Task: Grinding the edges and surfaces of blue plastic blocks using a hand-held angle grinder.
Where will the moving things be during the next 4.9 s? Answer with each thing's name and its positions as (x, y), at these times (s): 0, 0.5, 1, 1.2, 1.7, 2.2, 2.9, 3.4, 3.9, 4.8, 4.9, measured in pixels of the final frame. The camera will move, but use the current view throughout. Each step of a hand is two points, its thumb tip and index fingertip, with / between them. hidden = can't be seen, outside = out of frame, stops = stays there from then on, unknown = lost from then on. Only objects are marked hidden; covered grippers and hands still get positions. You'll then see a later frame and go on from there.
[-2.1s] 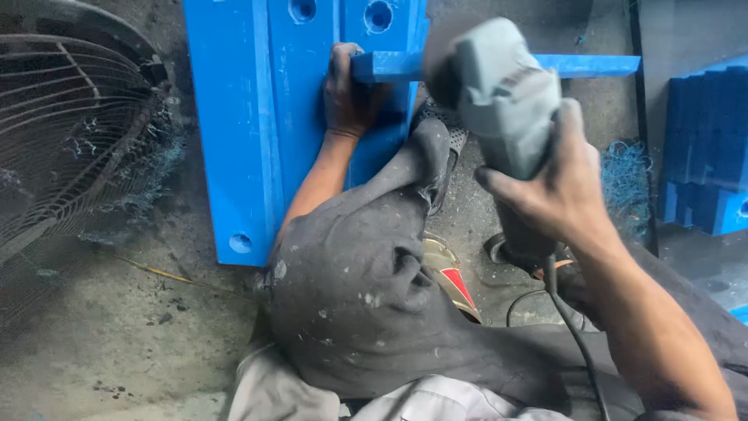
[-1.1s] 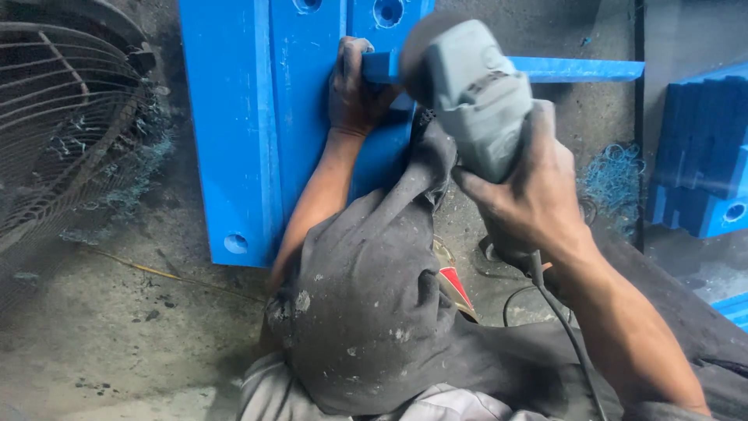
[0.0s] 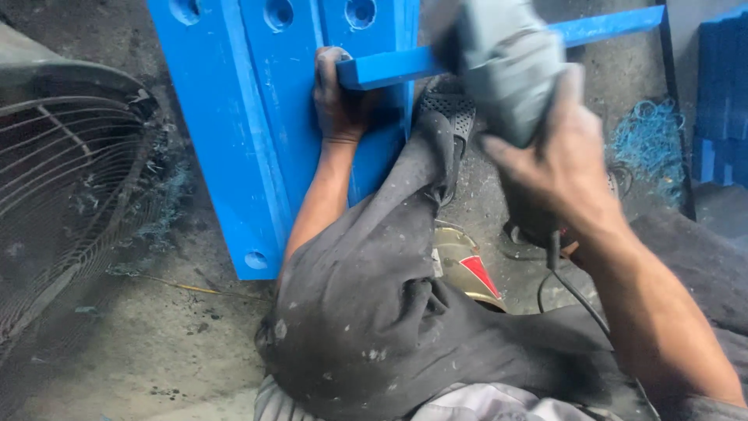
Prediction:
grey angle grinder: (518, 99) (526, 122) (602, 122) (580, 121) (562, 135) (558, 114) (545, 114) (661, 110) (682, 96) (623, 113) (599, 112)
blue plastic block with two holes: (503, 47) (505, 51) (494, 61) (498, 58) (486, 65) (472, 63) (470, 64) (483, 66) (483, 64) (471, 65) (467, 63)
left hand: (384, 77)/(343, 54) (382, 76)/(343, 61) (386, 80)/(342, 63) (389, 80)/(345, 62) (382, 88)/(339, 69) (370, 73)/(331, 67) (369, 70)/(336, 68) (361, 74)/(330, 74) (360, 70)/(329, 72) (360, 73)/(323, 67) (358, 74)/(321, 68)
right hand: (482, 143)/(543, 85) (495, 153)/(558, 110) (563, 147)/(627, 124) (548, 148)/(614, 121) (529, 159)/(592, 128) (523, 151)/(583, 110) (524, 153)/(583, 109) (636, 118)/(694, 104) (648, 108)/(702, 101) (590, 131)/(645, 111) (576, 134)/(630, 108)

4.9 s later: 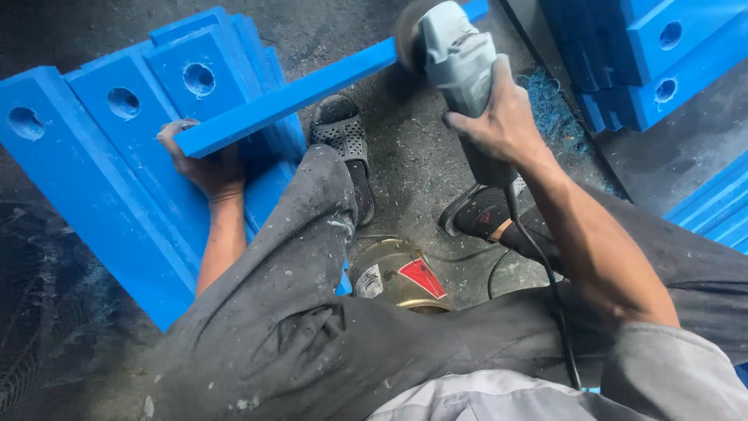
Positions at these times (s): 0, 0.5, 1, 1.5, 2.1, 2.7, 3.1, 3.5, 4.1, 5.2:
grey angle grinder: (466, 84) (506, 64) (511, 48) (388, 97) (483, 55) (489, 63) (406, 94) (277, 146) (472, 82) hidden
blue plastic block with two holes: (333, 77) (340, 81) (327, 75) (321, 70) (293, 75) (304, 77) (320, 75) (328, 69) (301, 89) (343, 73)
left hand: (227, 123)/(193, 128) (228, 127)/(194, 131) (231, 126)/(190, 122) (224, 118)/(196, 117) (218, 121)/(184, 116) (219, 118)/(190, 118) (226, 120)/(188, 119) (216, 122)/(184, 120) (233, 124)/(195, 119) (267, 111)/(218, 98)
right hand: (454, 112)/(494, 71) (491, 86)/(534, 54) (481, 82)/(531, 29) (381, 144)/(416, 83) (459, 87)/(513, 32) (464, 91)/(517, 43) (393, 132)/(434, 72) (289, 195)/(297, 117) (449, 112)/(495, 74) unknown

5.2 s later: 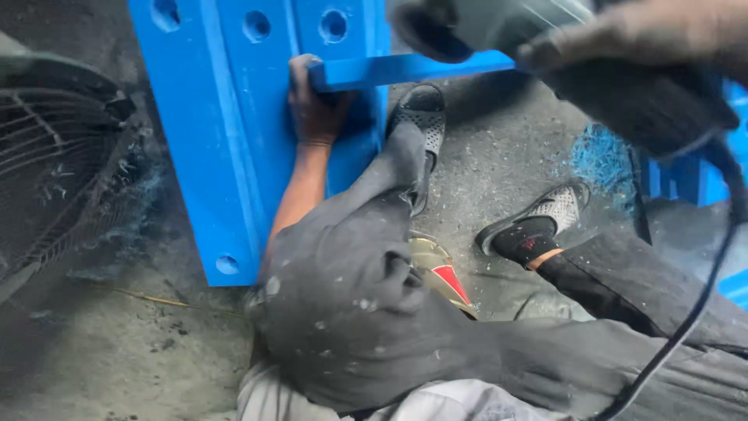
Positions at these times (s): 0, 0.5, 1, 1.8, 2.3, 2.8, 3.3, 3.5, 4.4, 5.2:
grey angle grinder: hidden hidden (692, 34) (682, 268) (703, 292) outside outside outside outside hidden
blue plastic block with two holes: (438, 68) (446, 68) (434, 69) (575, 61) (667, 214) (667, 240) (609, 242) (600, 241) (664, 240) (693, 240)
left hand: (357, 85)/(314, 62) (356, 84)/(314, 65) (322, 73)/(293, 72) (476, 53)/(463, 17) (678, 194)/(728, 164) (628, 255)/(683, 223) (608, 257)/(658, 221) (602, 254)/(652, 221) (602, 254)/(658, 218) (657, 267)/(690, 229)

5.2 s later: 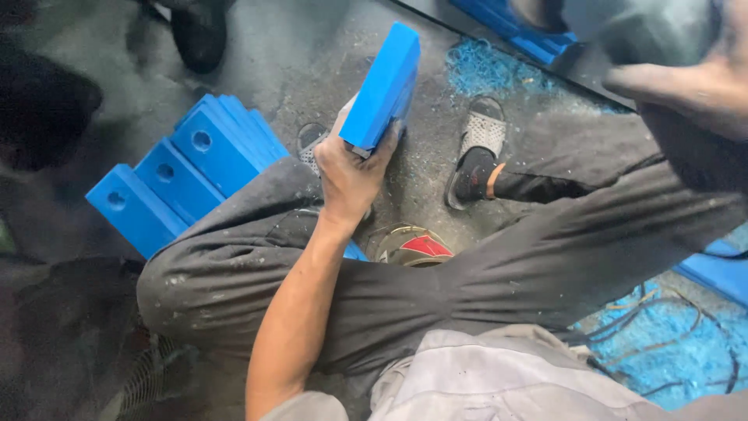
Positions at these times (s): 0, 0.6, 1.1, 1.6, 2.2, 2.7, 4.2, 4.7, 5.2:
grey angle grinder: hidden hidden outside outside outside outside hidden hidden (538, 90)
blue plastic block with two holes: (383, 91) (419, 68) (426, 79) (574, 59) outside outside hidden hidden hidden
blue plastic block with two holes: (150, 232) (150, 232) (150, 232) (150, 232) hidden hidden (182, 273) (214, 210) (233, 147)
left hand: (396, 125)/(368, 89) (403, 73)/outside (398, 65)/(376, 18) (457, 79)/(441, 58) (526, 65)/(502, 65) (544, 42)/(491, 74) (213, 283)/(175, 305) (233, 243)/(181, 239) (243, 158)/(245, 126)

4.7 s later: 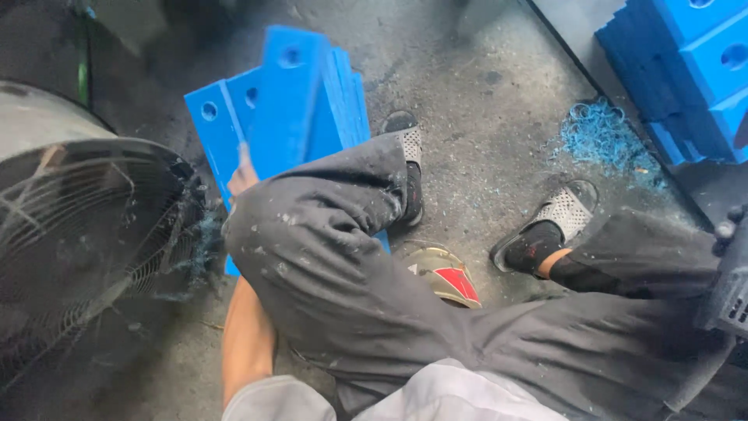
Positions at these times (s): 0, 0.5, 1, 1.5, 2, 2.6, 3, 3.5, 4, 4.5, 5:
grey angle grinder: hidden (706, 187) (633, 174) (504, 150) (302, 141) (352, 138) (383, 124) (416, 116) (539, 65) (553, 100) (644, 177)
blue plastic block with two holes: (280, 134) (328, 76) (314, 91) (325, 103) (305, 108) (314, 106) (341, 88) (367, 96) (375, 92) (378, 70) (435, 90)
left hand: (282, 175)/(235, 148) (338, 98)/(359, 68) (298, 126)/(293, 92) (282, 142)/(258, 135) (293, 148)/(269, 139) (295, 147)/(272, 139) (292, 140)/(269, 136) (295, 140)/(274, 137) (300, 144)/(287, 141) (307, 133)/(293, 122) (406, 62)/(394, 16)

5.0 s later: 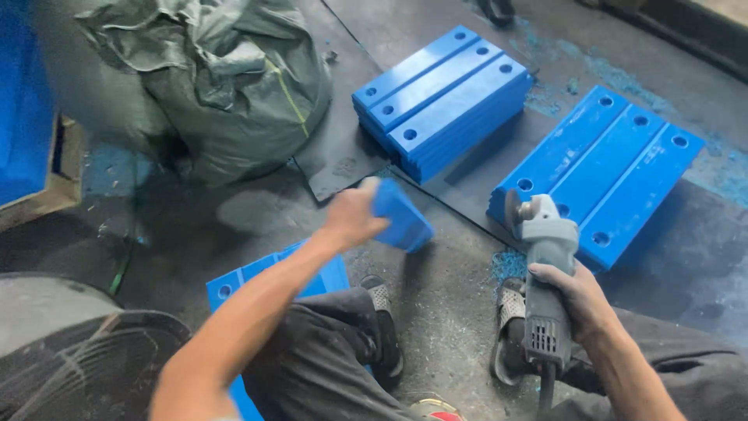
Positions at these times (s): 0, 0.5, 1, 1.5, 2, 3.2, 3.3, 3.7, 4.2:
grey angle grinder: (548, 269) (578, 306) (533, 271) (510, 274) (483, 288) (474, 289) (464, 291) (470, 296) (505, 267)
blue plastic block with two holes: (400, 216) (406, 281) (413, 257) (409, 263) (392, 284) (396, 289) (396, 291) (393, 292) (413, 271)
left hand: (383, 220)/(373, 197) (401, 272)/(389, 246) (415, 278)/(401, 252) (411, 280)/(400, 253) (412, 285)/(401, 261) (415, 287)/(404, 268) (415, 289)/(404, 272) (416, 291)/(404, 273) (414, 286)/(401, 256)
right hand: (533, 267)/(534, 259) (553, 320)/(559, 276) (520, 312)/(552, 254) (502, 318)/(521, 249) (490, 341)/(499, 267) (468, 340)/(460, 257) (465, 343)/(455, 258) (466, 347)/(462, 262) (491, 325)/(493, 254)

